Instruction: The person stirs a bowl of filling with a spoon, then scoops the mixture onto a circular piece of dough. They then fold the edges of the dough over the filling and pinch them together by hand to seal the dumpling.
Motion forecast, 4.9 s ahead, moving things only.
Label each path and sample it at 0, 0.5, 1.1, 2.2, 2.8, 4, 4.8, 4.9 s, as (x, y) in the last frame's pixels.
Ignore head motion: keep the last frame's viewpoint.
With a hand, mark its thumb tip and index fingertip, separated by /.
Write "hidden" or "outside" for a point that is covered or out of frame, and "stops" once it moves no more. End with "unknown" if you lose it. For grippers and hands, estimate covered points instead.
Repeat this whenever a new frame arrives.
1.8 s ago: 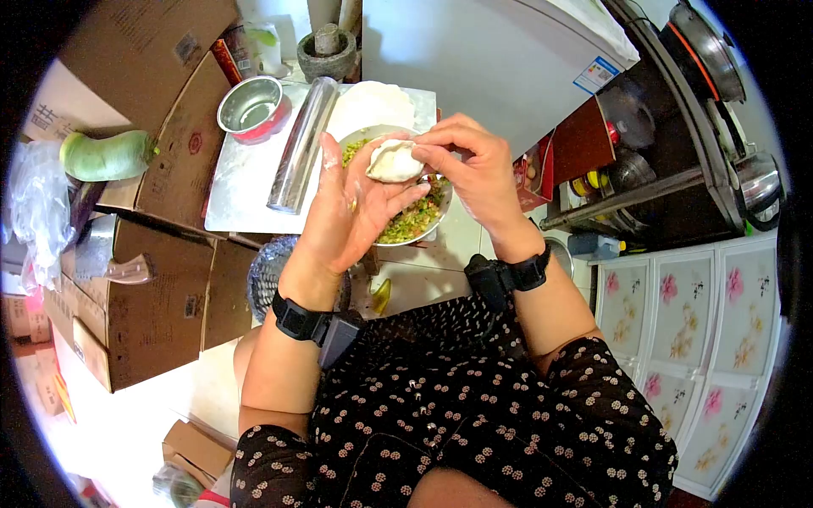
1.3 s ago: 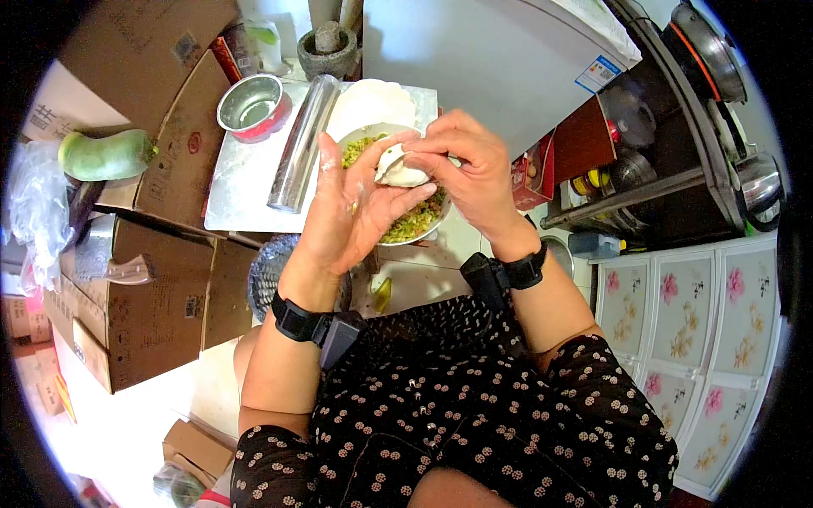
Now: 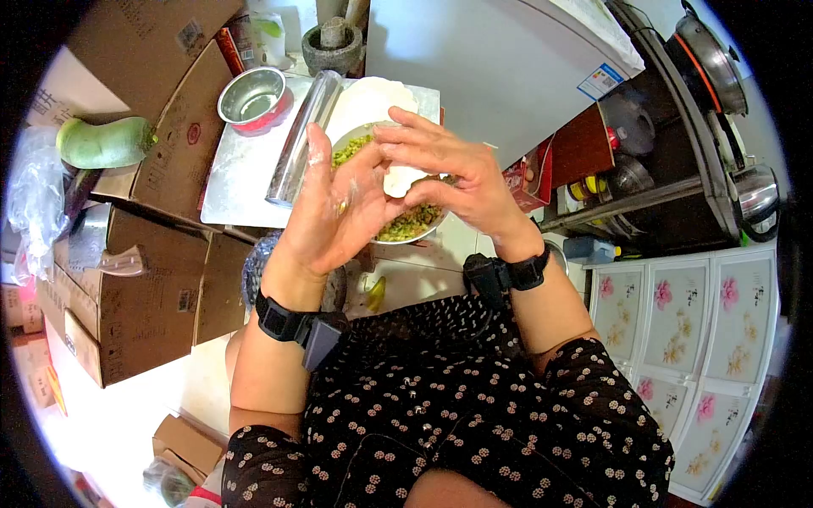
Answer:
folded white dumpling: (403, 178) (380, 148) (411, 163) (389, 189) (228, 190) (220, 193) stops
round dough wrapper: hidden hidden hidden hidden hidden hidden (375, 149) (378, 188)
left hand: (303, 123)/(417, 128) (331, 124)/(384, 117) (372, 164)/(386, 143) (373, 161)/(400, 139) (235, 187)/(225, 180) (367, 165)/(366, 147) (293, 144)/(375, 130) (294, 149)/(379, 134)
right hand: (408, 209)/(386, 150) (414, 180)/(427, 151) (413, 180)/(413, 141) (402, 186)/(379, 153) (528, 108)/(511, 95) (377, 113)/(370, 103) (383, 132)/(353, 94) (396, 148)/(370, 106)

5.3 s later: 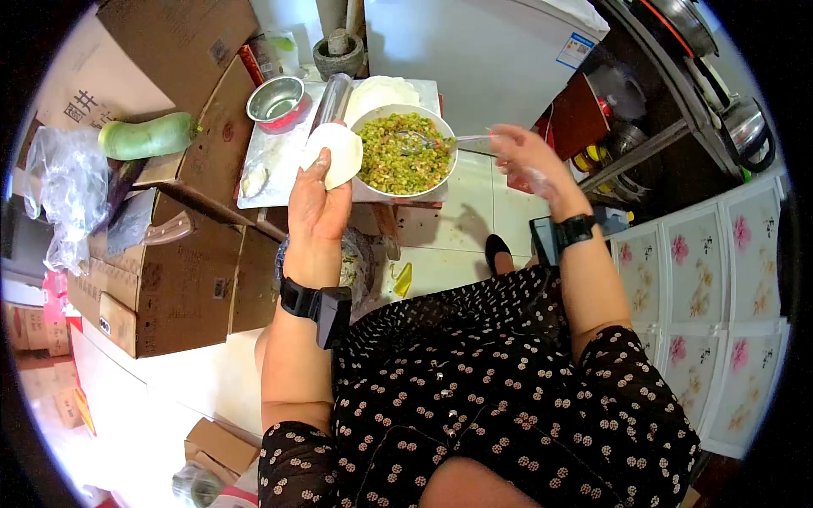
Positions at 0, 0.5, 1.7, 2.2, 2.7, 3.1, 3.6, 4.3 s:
round dough wrapper: (332, 155) (350, 159) (387, 140) (385, 143) (385, 142) (383, 140) (399, 137) (399, 135)
metal spoon: (443, 140) (451, 107) (421, 130) (442, 114) (443, 111) (436, 131) (446, 112) (441, 118)
left hand: (322, 147)/(329, 129) (324, 149)/(345, 136) (352, 130)/(384, 113) (354, 129)/(374, 111) (355, 130)/(377, 110) (342, 129)/(379, 108) (339, 123)/(399, 104) (337, 119)/(396, 101)
right hand: (489, 140)/(492, 135) (464, 117)/(457, 113) (450, 149)/(440, 138) (491, 108)/(468, 110) (496, 104)/(473, 106) (472, 126)/(449, 130) (482, 117)/(465, 113) (466, 134)/(449, 128)

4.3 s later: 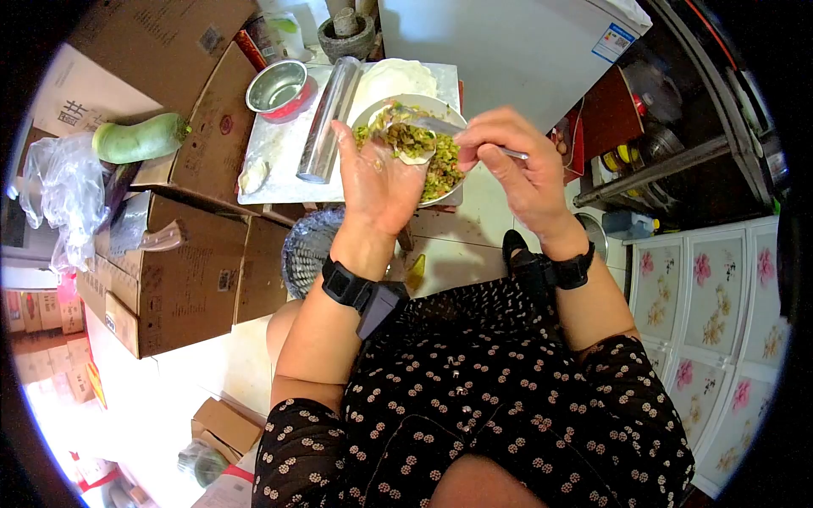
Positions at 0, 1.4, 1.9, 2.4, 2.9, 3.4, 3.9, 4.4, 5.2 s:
round dough wrapper: (405, 137) (386, 130) (385, 130) (382, 127) (375, 128) (354, 123) (364, 131) (395, 137) (384, 129)
metal spoon: (450, 130) (456, 124) (461, 124) (471, 120) (495, 105) (478, 123) (460, 138) (491, 117) (491, 117)
left hand: (332, 119)/(403, 95) (315, 119)/(390, 91) (312, 119)/(390, 90) (309, 120)/(385, 90) (311, 122)/(369, 96) (296, 124)/(348, 97) (330, 120)/(351, 97) (357, 122)/(395, 103) (343, 117)/(377, 97)
right hand: (481, 150)/(460, 141) (511, 129)/(487, 124) (517, 127)/(490, 125) (528, 122)/(503, 119) (547, 115)/(522, 105) (518, 126)/(493, 122) (489, 132)/(485, 129) (428, 167)/(423, 149) (426, 135)/(429, 112)

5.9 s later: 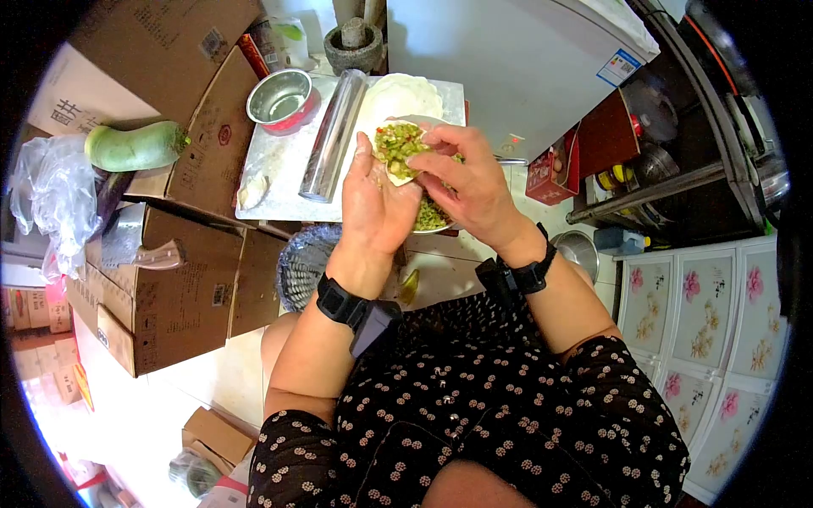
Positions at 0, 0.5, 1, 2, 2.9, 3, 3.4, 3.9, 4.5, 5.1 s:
round dough wrapper: (401, 151) (387, 139) (388, 136) (407, 144) (425, 165) (426, 166) (420, 160) (423, 131) (402, 141) (406, 139)
left hand: (360, 135)/(399, 116) (348, 129)/(385, 107) (342, 124)/(385, 106) (371, 131)/(415, 116) (412, 137)/(434, 136) (401, 128)/(438, 132) (369, 116)/(411, 110) (380, 117)/(408, 99) (369, 118)/(404, 102) (432, 138)/(421, 116)
right hand: (426, 180)/(415, 161) (421, 167)/(423, 153) (429, 161)/(425, 144) (427, 182)/(422, 170) (433, 158)/(440, 143) (432, 156)/(439, 138) (430, 147)/(427, 137) (435, 116)/(432, 118) (408, 133)/(408, 126) (417, 125)/(426, 114)

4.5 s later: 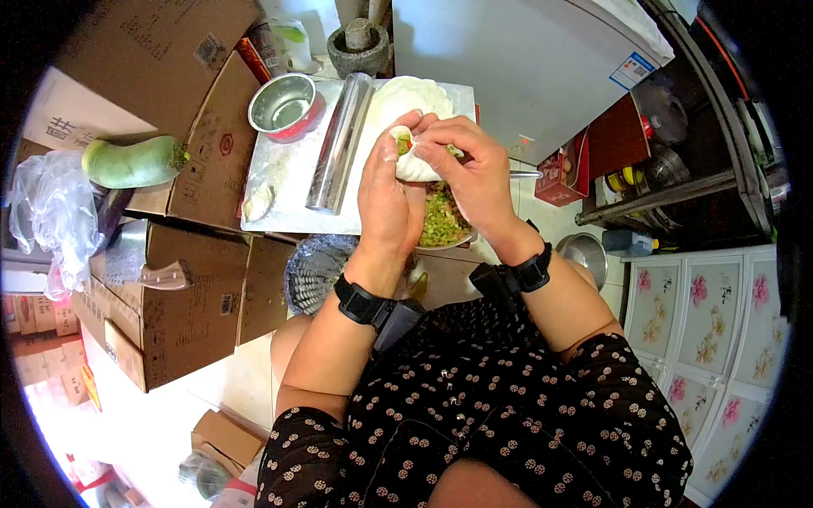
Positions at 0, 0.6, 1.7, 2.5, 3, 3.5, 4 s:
left hand: (378, 133)/(415, 114) (445, 155)/(433, 129) (365, 134)/(368, 103) (382, 143)/(359, 106) (367, 149)/(344, 107) (385, 162)/(378, 116) (397, 165)/(395, 120)
right hand: (420, 150)/(420, 141) (429, 141)/(438, 128) (445, 202)/(407, 134) (426, 186)/(423, 122) (434, 190)/(439, 162) (435, 186)/(437, 149) (448, 177)/(448, 157)

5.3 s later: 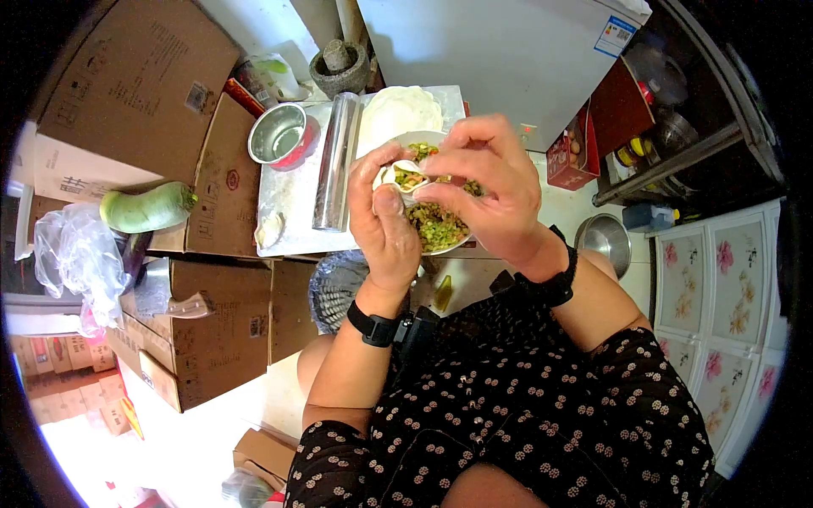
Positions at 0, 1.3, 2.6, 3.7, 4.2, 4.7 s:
round dough wrapper: (401, 179) (399, 182) (399, 179) (417, 188) (402, 170) (416, 184)
left hand: (385, 188)/(386, 146) (395, 183)/(371, 129) (403, 174)/(404, 148) (350, 190)/(379, 113) (337, 159)/(408, 138) (337, 161)/(421, 143)
right hand: (422, 184)/(431, 162) (418, 201)/(418, 180) (415, 176)/(416, 161) (417, 177)/(403, 166) (435, 144)/(413, 113) (422, 172)/(404, 147)

